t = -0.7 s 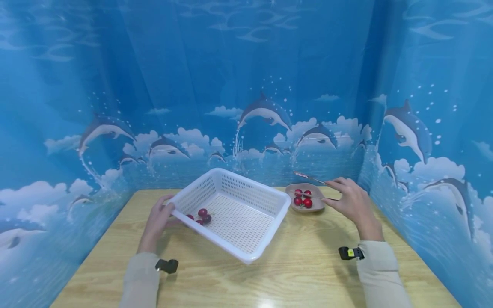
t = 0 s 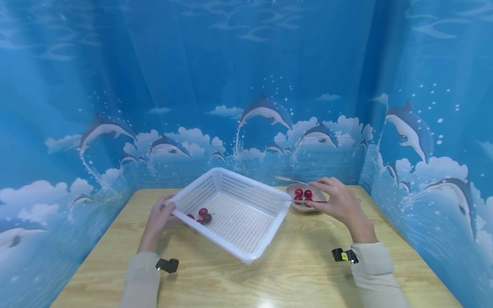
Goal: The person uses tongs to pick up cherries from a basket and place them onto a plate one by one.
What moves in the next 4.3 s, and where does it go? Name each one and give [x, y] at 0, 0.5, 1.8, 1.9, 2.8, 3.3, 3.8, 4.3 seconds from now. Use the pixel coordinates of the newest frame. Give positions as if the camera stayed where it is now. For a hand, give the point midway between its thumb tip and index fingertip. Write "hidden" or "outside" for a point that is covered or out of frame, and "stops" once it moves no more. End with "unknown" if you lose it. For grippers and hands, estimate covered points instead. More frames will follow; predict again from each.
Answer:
metal tongs: [311, 192] [304, 195] [289, 198] [285, 198] [247, 183] [234, 183] [225, 189] [220, 195]
right hand: [310, 195] [302, 198] [285, 201] [282, 200] [244, 187] [229, 187] [222, 192] [218, 197]

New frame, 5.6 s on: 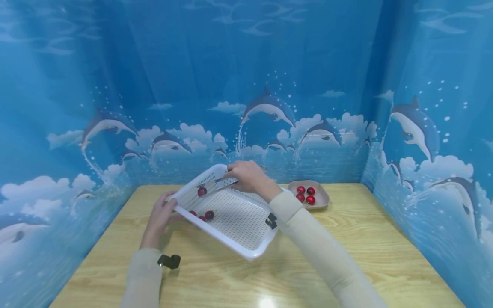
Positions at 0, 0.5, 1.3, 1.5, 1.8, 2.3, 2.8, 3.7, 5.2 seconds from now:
metal tongs: [228, 181] [237, 183] [253, 186] [256, 189] [261, 191] [268, 195] [272, 198] [281, 196] [320, 183]
red cherry: [202, 192] [207, 191] [219, 193] [221, 194] [225, 195] [231, 198] [234, 200] [243, 196] [281, 173]
right hand: [225, 185] [234, 186] [249, 190] [252, 192] [257, 194] [263, 198] [268, 201] [278, 199] [315, 184]

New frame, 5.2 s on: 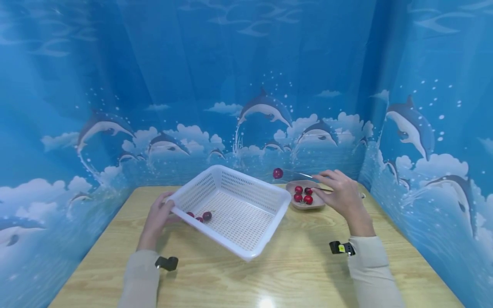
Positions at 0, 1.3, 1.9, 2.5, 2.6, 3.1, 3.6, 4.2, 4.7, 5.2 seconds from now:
metal tongs: [317, 182] [331, 186] [333, 194] [333, 197] [333, 197] [334, 197] [333, 195] [329, 187] [307, 188] [272, 191]
red cherry: [278, 173] [298, 177] [304, 185] [304, 189] [303, 189] [304, 193] stops
right hand: [312, 184] [328, 189] [331, 195] [331, 198] [331, 198] [332, 198] [332, 197] [327, 188] [303, 192] [265, 195]

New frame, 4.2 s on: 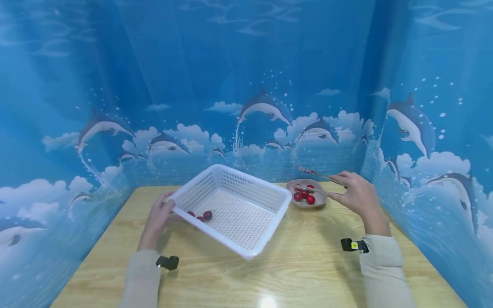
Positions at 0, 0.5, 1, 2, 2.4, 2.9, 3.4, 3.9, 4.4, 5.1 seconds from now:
metal tongs: [330, 186] [308, 187] [272, 190] [228, 195] [222, 199] [226, 196] [236, 195] [258, 198] [268, 202] [278, 199]
dark red cherry: [208, 215] [208, 215] [208, 215] [208, 215] [207, 213] [207, 210] [209, 207] [227, 206] [233, 206] [242, 201]
right hand: [328, 187] [304, 191] [265, 195] [228, 197] [223, 200] [226, 197] [234, 198] [256, 201] [266, 206] [276, 202]

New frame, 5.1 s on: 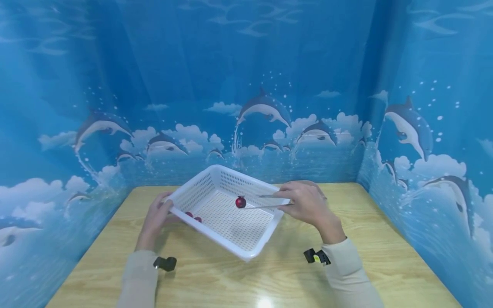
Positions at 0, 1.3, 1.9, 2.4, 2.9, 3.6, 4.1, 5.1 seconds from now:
metal tongs: [277, 200] [323, 188] [339, 193] [341, 197] [340, 200] [337, 195] [328, 191] [307, 191]
dark red cherry: [240, 202] [287, 180] [307, 185] [313, 190] [313, 193] [312, 199] stops
right hand: [275, 203] [321, 189] [337, 195] [339, 200] [338, 202] [332, 195] [324, 192] [301, 193]

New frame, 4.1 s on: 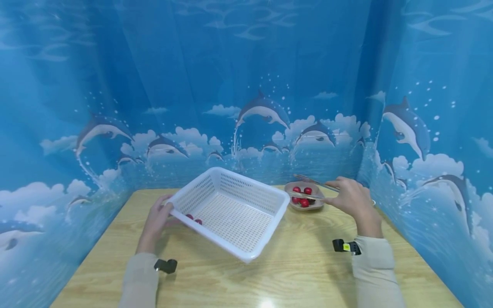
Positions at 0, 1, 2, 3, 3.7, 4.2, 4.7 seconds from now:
metal tongs: [327, 192] [307, 192] [272, 196] [219, 202] [213, 206] [218, 200] [213, 206]
red cherry: [190, 217] [190, 217] [190, 217] [190, 217] [190, 217] [199, 213] [195, 216]
right hand: [324, 193] [301, 193] [269, 198] [221, 203] [215, 207] [218, 202] [214, 208]

